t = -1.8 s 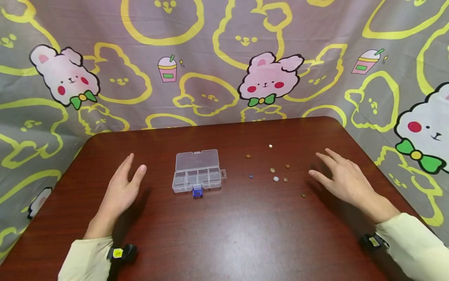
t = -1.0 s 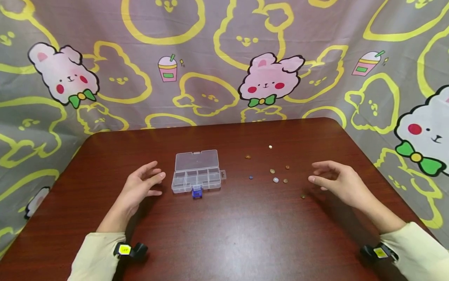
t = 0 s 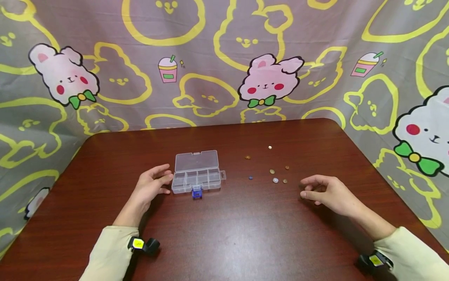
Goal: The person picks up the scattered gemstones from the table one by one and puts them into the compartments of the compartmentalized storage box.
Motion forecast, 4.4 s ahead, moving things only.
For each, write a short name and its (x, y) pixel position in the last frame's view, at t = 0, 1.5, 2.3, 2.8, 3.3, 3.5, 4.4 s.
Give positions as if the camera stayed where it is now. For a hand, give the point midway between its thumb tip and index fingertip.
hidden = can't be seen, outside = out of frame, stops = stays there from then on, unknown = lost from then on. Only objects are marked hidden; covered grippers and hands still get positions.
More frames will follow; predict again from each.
small olive-brown gemstone: hidden (303, 195) (301, 196) (299, 197) (287, 194) (280, 192) (255, 187)
right hand: (302, 190) (301, 197) (301, 199) (299, 199) (288, 196) (281, 194) (256, 189)

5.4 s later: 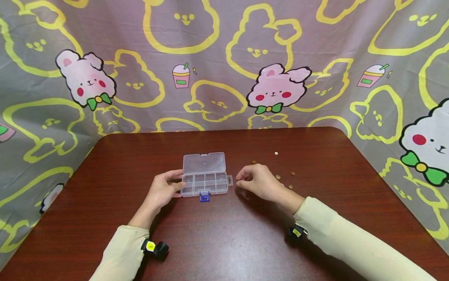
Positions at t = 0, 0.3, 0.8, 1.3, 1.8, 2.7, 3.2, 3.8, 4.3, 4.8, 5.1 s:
small olive-brown gemstone: (237, 182) (230, 180) (218, 178) (204, 178) (191, 177) (184, 179) hidden hidden (190, 180) stops
right hand: (237, 183) (230, 182) (218, 179) (203, 179) (190, 179) (183, 179) (183, 180) (186, 179) (201, 180) (227, 182) (244, 184)

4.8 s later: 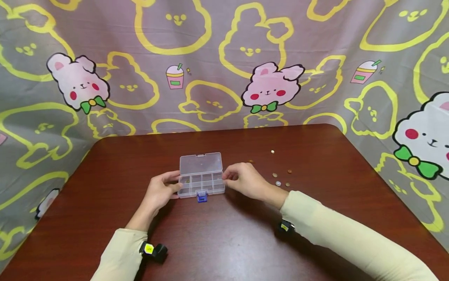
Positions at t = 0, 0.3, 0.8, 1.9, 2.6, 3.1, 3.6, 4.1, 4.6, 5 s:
right hand: (223, 182) (240, 183) (263, 189) (288, 186) stops

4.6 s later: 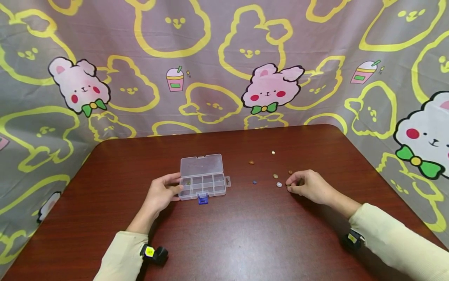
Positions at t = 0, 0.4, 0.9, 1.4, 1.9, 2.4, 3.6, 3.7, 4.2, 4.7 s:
small tan gemstone: (288, 186) (289, 185) (290, 185) (284, 185) (274, 185) (259, 185) (229, 182) (228, 181) (220, 178) (210, 177)
right hand: (289, 188) (289, 188) (290, 187) (284, 188) (275, 187) (259, 188) (230, 183) (228, 182) (219, 179) (209, 179)

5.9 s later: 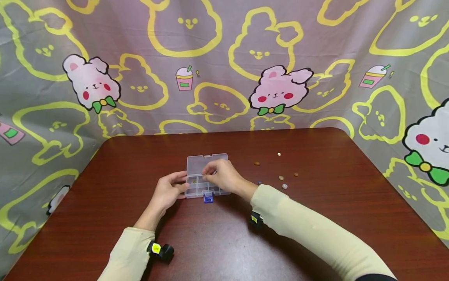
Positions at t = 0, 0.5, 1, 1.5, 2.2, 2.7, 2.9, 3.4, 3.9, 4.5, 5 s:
right hand: (202, 177) (201, 178) (204, 177) (210, 179) (233, 183) (253, 187) (262, 189) (278, 193) (286, 190) stops

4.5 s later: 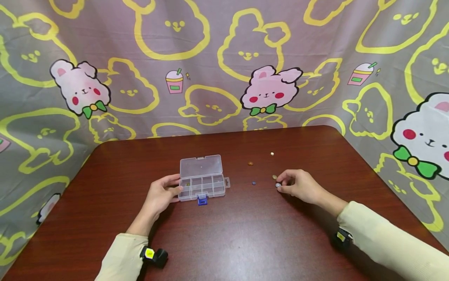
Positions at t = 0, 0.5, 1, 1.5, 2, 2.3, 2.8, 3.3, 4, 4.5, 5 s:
pale blue-white gemstone: (279, 185) (278, 185) (278, 186) (278, 186) (278, 186) (277, 186) (272, 185) (263, 184) (247, 183) (231, 181) (219, 177)
right hand: (278, 187) (277, 187) (277, 188) (277, 188) (277, 188) (276, 188) (272, 188) (262, 187) (245, 185) (230, 183) (217, 179)

